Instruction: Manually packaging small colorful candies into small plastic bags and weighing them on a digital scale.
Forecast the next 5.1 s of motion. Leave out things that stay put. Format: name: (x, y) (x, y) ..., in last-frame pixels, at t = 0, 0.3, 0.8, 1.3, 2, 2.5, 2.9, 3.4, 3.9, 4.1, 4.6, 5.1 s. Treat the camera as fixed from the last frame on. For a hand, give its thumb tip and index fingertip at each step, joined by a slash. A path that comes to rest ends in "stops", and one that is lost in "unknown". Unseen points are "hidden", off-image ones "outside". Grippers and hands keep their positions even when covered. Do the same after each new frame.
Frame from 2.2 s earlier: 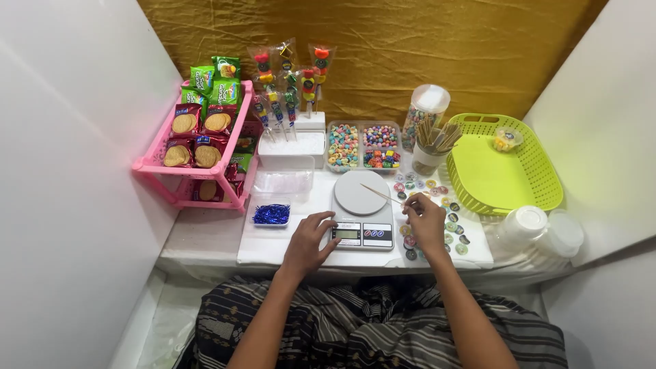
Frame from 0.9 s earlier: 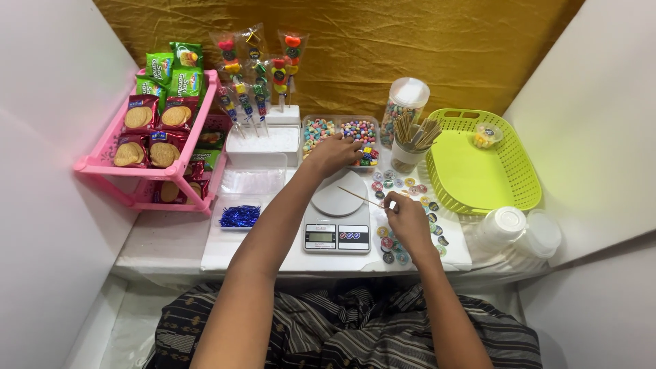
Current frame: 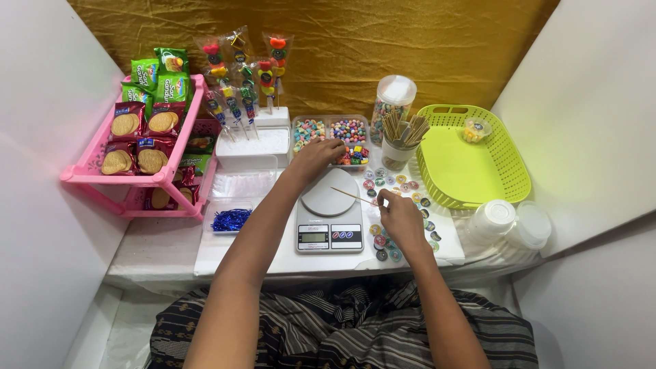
wooden skewer: (357, 198) (359, 196) (344, 207) (347, 209) (346, 210) (346, 211) (347, 212) (346, 215) (347, 217) (346, 217) (341, 215) (333, 233)
orange cube bead: hidden hidden (313, 201) (316, 206) (314, 208) (315, 208) (316, 208) (320, 213) (322, 216) (323, 216) (324, 218) (332, 224)
left hand: (333, 158)/(343, 155) (330, 160)/(336, 153) (310, 205)/(313, 197) (308, 207)/(317, 196) (313, 206)/(317, 203) (312, 204)/(318, 204) (315, 209)/(318, 205) (321, 214)/(322, 207) (324, 218)/(326, 208) (324, 219)/(326, 209) (327, 221)/(329, 212) (332, 228)/(336, 217)
right hand: (385, 209)/(380, 206) (384, 208)/(379, 205) (377, 213)/(369, 212) (380, 213)/(372, 212) (379, 214)/(371, 213) (376, 213)/(369, 213) (372, 213)/(366, 212) (365, 216)/(358, 214) (362, 218)/(355, 215) (360, 219)/(354, 216) (349, 216)/(347, 211) (335, 228)/(334, 225)

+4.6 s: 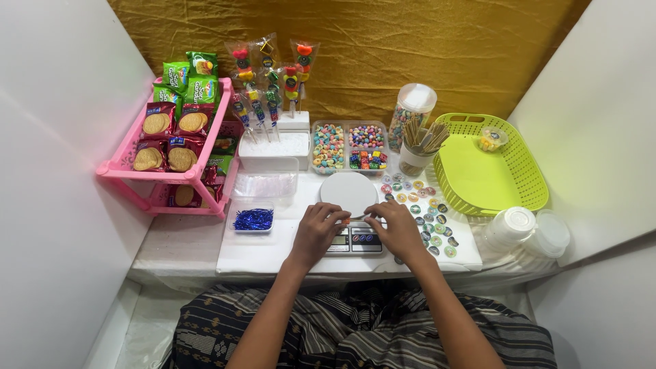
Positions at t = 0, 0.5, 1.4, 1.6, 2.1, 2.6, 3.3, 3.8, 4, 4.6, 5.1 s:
wooden skewer: (361, 218) (352, 235) (365, 223) (367, 224) (366, 223) (364, 223) (365, 224) (366, 232) (365, 233) (364, 231) (364, 227)
orange cube bead: (343, 220) (352, 226) (361, 216) (363, 216) (361, 213) (360, 215) (360, 216) (359, 222) stops
blue cube bead: hidden hidden hidden hidden hidden hidden (343, 195) (344, 202) (346, 204) (347, 209) (351, 213)
left hand: (346, 224)/(349, 215) (351, 230)/(356, 219) (346, 221)/(345, 214) (345, 213)/(343, 212) (347, 164)/(347, 152) (350, 160)/(351, 156) (342, 200)/(338, 194) (338, 208)/(348, 198) (341, 207)/(350, 200) (345, 215)/(353, 206) (347, 217)/(357, 209)
right hand: (368, 220)/(366, 214) (354, 230)/(353, 228) (363, 216)/(360, 218) (363, 217)/(360, 218) (363, 215)/(360, 216) (362, 216)/(358, 216) (362, 217)/(359, 218) (360, 222)/(358, 225) stops

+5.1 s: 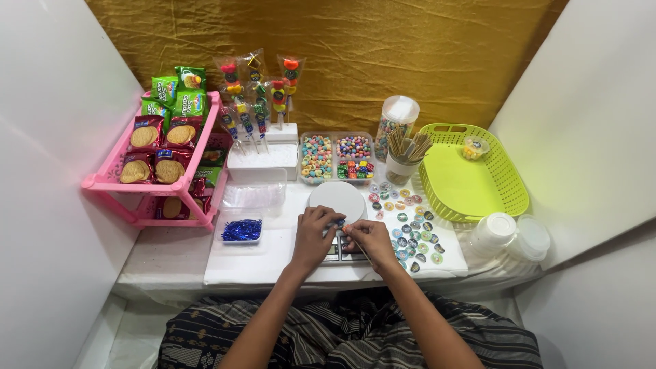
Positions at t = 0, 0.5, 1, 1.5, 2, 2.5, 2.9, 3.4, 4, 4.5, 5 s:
wooden skewer: (353, 236) (352, 232) (360, 229) (362, 233) (363, 234) (362, 235) (354, 233) (337, 241) (340, 235) (348, 232) (350, 232)
orange cube bead: (345, 229) (348, 224) (359, 220) (361, 220) (363, 222) (363, 221) (355, 222) (340, 228) (344, 227) (353, 222) (354, 222)
blue cube bead: (339, 221) (344, 217) (358, 213) (361, 212) (363, 213) (363, 213) (356, 214) (342, 221) (347, 219) (357, 214) (357, 214)
left hand: (336, 226)/(345, 218) (332, 229)/(333, 213) (338, 231)/(338, 219) (338, 230)/(340, 228) (338, 230)/(339, 228) (339, 230)/(339, 229) (342, 230)/(343, 228) (341, 231)/(338, 232) (338, 228)/(338, 229) (335, 220)/(336, 222) (344, 181)/(346, 172)
right hand: (345, 228)/(345, 230) (348, 226)/(345, 225) (361, 217)/(356, 222) (365, 217)/(360, 218) (367, 216)/(364, 218) (366, 218)/(362, 220) (358, 219)/(354, 220) (343, 227)/(340, 227) (347, 225)/(346, 225) (357, 220)/(356, 221) (356, 221)/(355, 220)

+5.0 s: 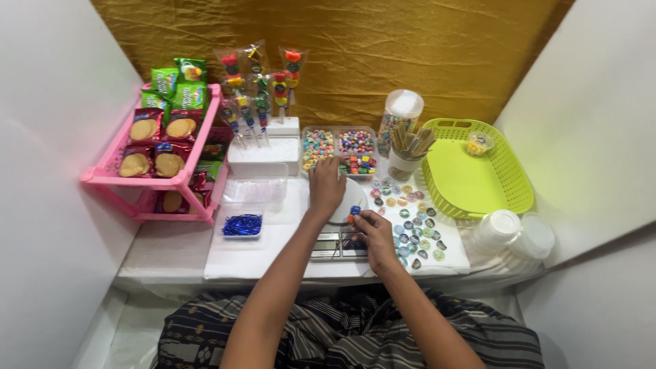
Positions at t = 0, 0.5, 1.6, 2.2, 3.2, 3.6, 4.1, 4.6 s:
wooden skewer: (347, 229) (344, 230) (346, 252) (348, 250) (351, 251) (348, 250) (348, 242) (353, 242)
orange cube bead: (352, 218) (349, 219) (342, 237) (343, 238) (345, 239) (344, 237) (345, 236) (348, 231)
blue cube bead: (355, 210) (352, 211) (339, 228) (340, 228) (342, 229) (342, 228) (343, 226) (345, 221)
left hand: (343, 176)/(345, 167) (347, 167)/(352, 157) (327, 210)/(333, 198) (326, 211)/(339, 204) (333, 218)/(342, 208) (336, 217)/(340, 207) (337, 219)/(342, 208) (360, 247)/(353, 212)
right hand: (354, 217)/(353, 216) (352, 216)/(350, 217) (343, 232)/(344, 235) (344, 232)/(344, 235) (345, 233)/(345, 236) (344, 233)/(345, 234) (345, 231)/(344, 230) (349, 225)/(347, 225)

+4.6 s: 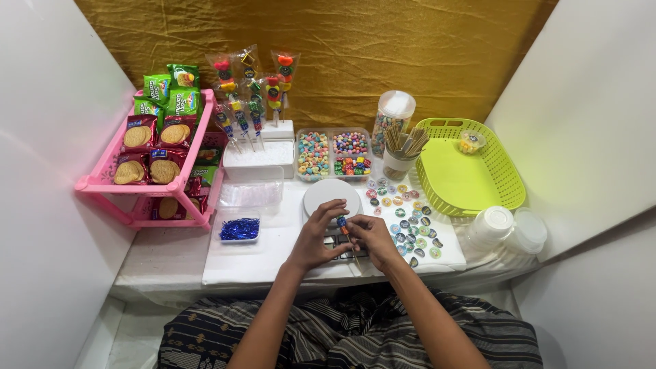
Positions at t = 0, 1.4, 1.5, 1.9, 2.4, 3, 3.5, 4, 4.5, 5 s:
wooden skewer: (350, 242) (352, 235) (351, 235) (353, 235) (354, 236) (354, 234) (352, 231) (348, 224) (351, 221) (357, 218)
orange cube bead: (344, 231) (351, 221) (351, 221) (351, 224) (352, 227) (352, 225) (351, 221) (346, 217) (350, 213) (358, 209)
blue cube bead: (341, 221) (351, 212) (350, 213) (352, 214) (352, 215) (352, 216) (349, 212) (344, 208) (348, 204) (358, 201)
green cube bead: (338, 213) (351, 204) (351, 205) (352, 207) (352, 208) (352, 209) (348, 205) (342, 200) (347, 195) (359, 192)
left hand: (357, 247)/(349, 212) (360, 272)/(357, 219) (361, 274)/(358, 219) (362, 275)/(358, 221) (363, 272)/(356, 220) (365, 270)/(354, 219) (364, 265)/(351, 219) (364, 258)/(342, 211) (345, 219)/(322, 200) (343, 184)/(336, 178)
right hand: (345, 225)/(343, 225) (353, 219)/(356, 207) (352, 221)/(358, 201) (352, 220)/(356, 199) (353, 216)/(356, 202) (354, 215)/(356, 204) (354, 215)/(350, 220) (346, 225)/(345, 226) (348, 220)/(347, 222) (355, 216)/(353, 217)

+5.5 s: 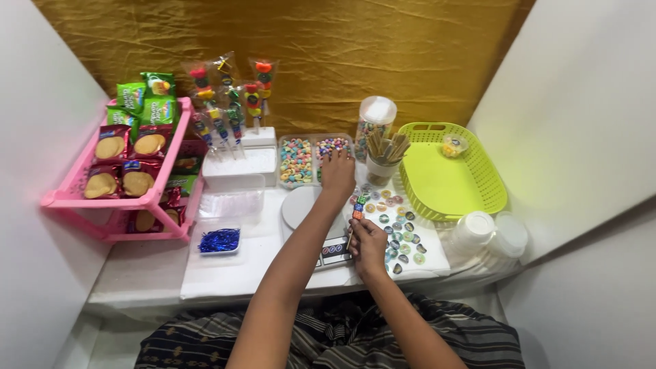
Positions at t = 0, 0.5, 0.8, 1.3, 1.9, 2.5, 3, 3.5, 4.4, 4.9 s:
wooden skewer: (355, 223) (359, 217) (347, 225) (336, 244) (337, 245) (334, 233) (333, 235) (328, 235) (327, 229) (318, 231)
orange cube bead: (357, 215) (361, 209) (343, 218) (333, 242) (333, 242) (333, 234) (333, 235) (328, 235) (329, 228) (322, 230)
blue cube bead: (359, 207) (362, 201) (338, 211) (324, 238) (324, 238) (324, 233) (325, 235) (321, 236) (321, 228) (316, 231)
green cube bead: (362, 199) (364, 193) (334, 203) (317, 233) (316, 235) (316, 232) (317, 235) (313, 236) (313, 228) (309, 230)
pinkish-red cube bead: hidden hidden (310, 201) (300, 225) (306, 232) (308, 232) (309, 235) (305, 235) (305, 229) hidden
left hand: (348, 173)/(350, 164) (338, 163)/(344, 157) (305, 203)/(314, 200) (294, 228)/(304, 222) (300, 235)/(310, 229) (303, 236)/(310, 228) stops
right hand: (353, 220)/(351, 221) (358, 216)/(354, 216) (347, 226)/(345, 229) (340, 245)/(337, 249) (340, 245)/(337, 249) (338, 237)/(335, 228) (338, 245)/(336, 233) (334, 239)/(332, 233) (337, 228)/(333, 225) (316, 233)/(316, 225)

